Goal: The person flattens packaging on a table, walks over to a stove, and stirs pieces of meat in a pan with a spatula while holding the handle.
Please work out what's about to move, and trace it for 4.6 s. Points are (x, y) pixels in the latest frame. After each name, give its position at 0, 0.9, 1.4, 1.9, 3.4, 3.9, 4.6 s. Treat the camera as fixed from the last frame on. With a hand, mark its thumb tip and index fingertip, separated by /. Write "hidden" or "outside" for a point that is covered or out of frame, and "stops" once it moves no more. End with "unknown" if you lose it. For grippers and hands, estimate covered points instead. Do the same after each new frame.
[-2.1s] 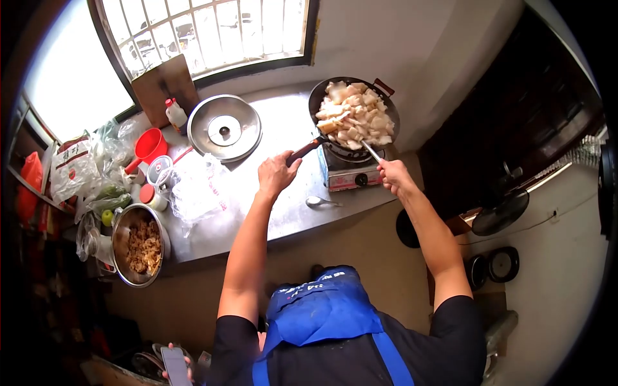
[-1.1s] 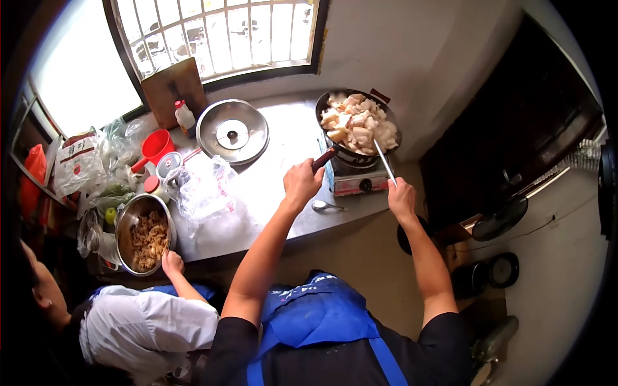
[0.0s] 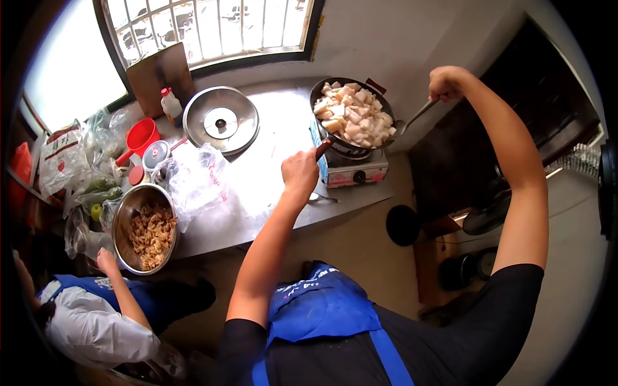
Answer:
long-handled metal spatula: (413, 119) (408, 136) (400, 127) (413, 118) (406, 119) (406, 141) (374, 138)
right hand: (437, 100)/(441, 99) (424, 153)/(425, 154) (421, 150)/(421, 149) (435, 116)/(438, 118) (431, 144)/(430, 135) (443, 152)/(435, 144) (384, 156)/(385, 149)

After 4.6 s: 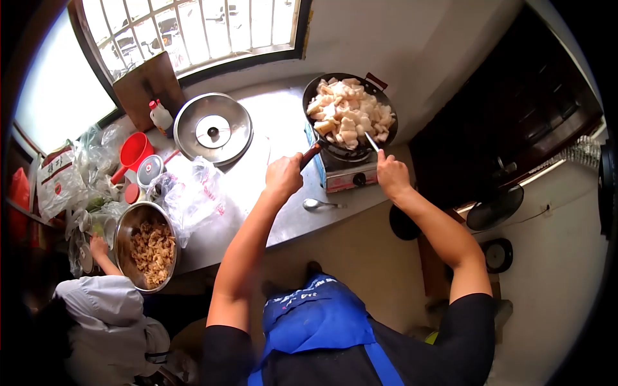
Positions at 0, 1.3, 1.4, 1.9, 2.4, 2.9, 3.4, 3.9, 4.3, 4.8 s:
long-handled metal spatula: (371, 141) (343, 120) (335, 120) (358, 118) (354, 100) (336, 75) (373, 100) (414, 124) (392, 146) (371, 143)
black wok with pieces of meat: (350, 113) (341, 114) (341, 114) (344, 116) (343, 114) (333, 111) (345, 115) (351, 115) (349, 114) (346, 114)
left hand: (294, 172)/(298, 164) (305, 167)/(302, 158) (305, 166)/(302, 157) (306, 167)/(303, 159) (305, 167)/(302, 160) (304, 165)/(300, 161) (306, 167)/(302, 157) (306, 167)/(299, 164) (295, 168)/(297, 165) (295, 170)/(297, 164)
right hand: (382, 160)/(384, 152) (381, 113)/(377, 117) (361, 122)/(364, 123) (394, 130)/(395, 128) (400, 97)/(394, 94) (359, 57)/(356, 58) (398, 106)/(392, 104) (460, 134)/(451, 130) (433, 152)/(425, 149) (383, 162)/(382, 152)

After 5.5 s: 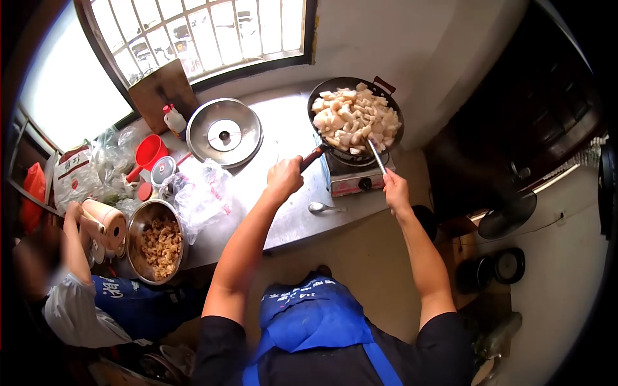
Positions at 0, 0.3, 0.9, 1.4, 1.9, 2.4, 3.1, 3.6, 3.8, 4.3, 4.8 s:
long-handled metal spatula: (377, 156) (371, 141) (395, 115) (364, 129) (365, 125) (382, 120) (349, 130) (355, 126) (367, 123) (385, 115) (384, 135)
black wok with pieces of meat: (355, 117) (355, 119) (351, 119) (349, 118) stops
left hand: (297, 175)/(298, 166) (306, 181)/(306, 173) (301, 179)/(303, 171) (300, 179)/(302, 170) (299, 177)/(302, 169) (306, 179)/(302, 169) (258, 302)/(262, 310) (262, 327)/(268, 332) (255, 316)/(260, 320) (261, 241)/(257, 234) (296, 177)/(297, 164)
right hand: (385, 174)/(383, 168) (390, 175)/(386, 169) (440, 104)/(433, 98) (402, 118)/(394, 114) (393, 131)/(395, 132) (427, 126)/(425, 121) (392, 120)/(390, 113) (399, 117)/(397, 109) (394, 115)/(393, 109) (419, 83)/(408, 80) (415, 127)/(418, 129)

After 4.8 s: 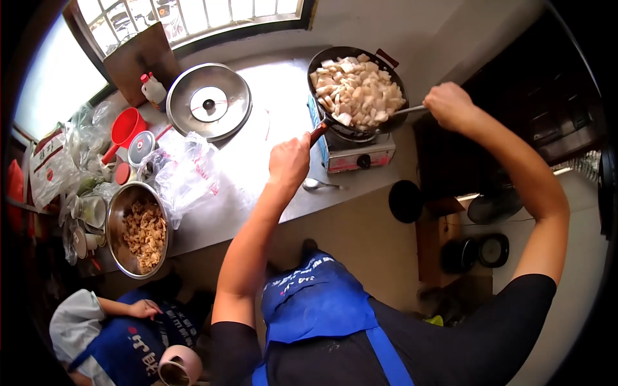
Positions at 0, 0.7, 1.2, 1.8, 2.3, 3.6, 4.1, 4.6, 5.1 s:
long-handled metal spatula: (404, 112) (398, 130) (395, 130) (396, 127) (409, 105) (406, 111) (407, 96) (423, 70) (430, 96)
right hand: (438, 109)/(440, 111) (404, 134)/(403, 147) (401, 144)/(404, 154) (406, 156)/(410, 163) (432, 139)/(439, 140) (422, 122)/(425, 129) (438, 120)/(439, 119) (457, 70)/(467, 77) (467, 74)/(471, 84)

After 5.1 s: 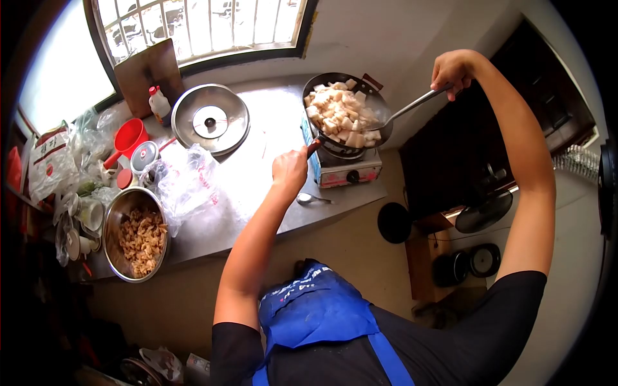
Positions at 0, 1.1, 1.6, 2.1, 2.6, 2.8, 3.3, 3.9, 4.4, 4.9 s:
long-handled metal spatula: (407, 108) (366, 133) (360, 142) (361, 145) (368, 146) (369, 142) (375, 127) (355, 91) (321, 91) (357, 99)
left hand: (299, 161)/(303, 154) (298, 161)/(304, 150) (299, 161)/(304, 153) (299, 161)/(305, 153) (298, 163)/(304, 152) (306, 167)/(303, 151) (289, 193)/(277, 178) (310, 166)/(305, 150) stops
right hand: (437, 86)/(441, 94) (377, 141)/(380, 144) (367, 151)/(367, 161) (365, 160)/(362, 172) (372, 162)/(374, 172) (372, 161)/(374, 170) (392, 158)/(396, 159) (402, 83)/(392, 80) (347, 83)/(350, 80) (384, 108)/(386, 110)

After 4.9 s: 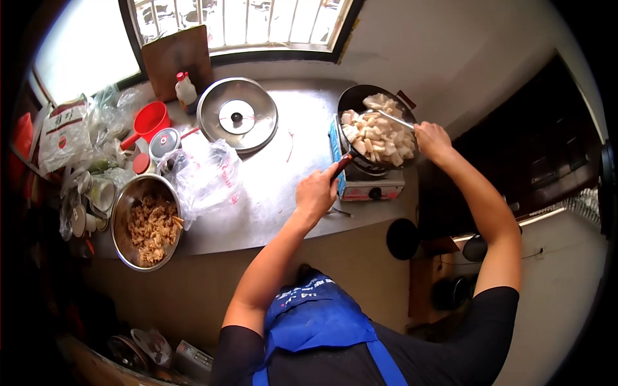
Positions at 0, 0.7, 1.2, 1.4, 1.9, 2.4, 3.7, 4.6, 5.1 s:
long-handled metal spatula: (394, 119) (445, 153) (397, 165) (394, 162) (393, 160) (400, 165) (440, 128) (424, 137) (425, 147)
black wok with pieces of meat: (378, 126) (384, 130) (381, 130) (382, 130) (384, 131) (388, 131) (380, 130) (390, 126) (393, 131)
left hand: (336, 181)/(335, 165) (332, 180)/(338, 166) (334, 188)/(340, 172) (335, 187)/(341, 172) (335, 189)/(341, 173) (346, 190)/(340, 172) (256, 270)/(255, 272) (336, 185)/(342, 172) (329, 179)/(334, 168)
right hand: (419, 133)/(420, 134) (482, 173)/(479, 166) (423, 190)/(424, 187) (410, 187)/(412, 182) (403, 177)/(405, 183) (412, 196)/(412, 190) (470, 150)/(467, 151) (440, 146)/(438, 143) (439, 161)/(439, 165)

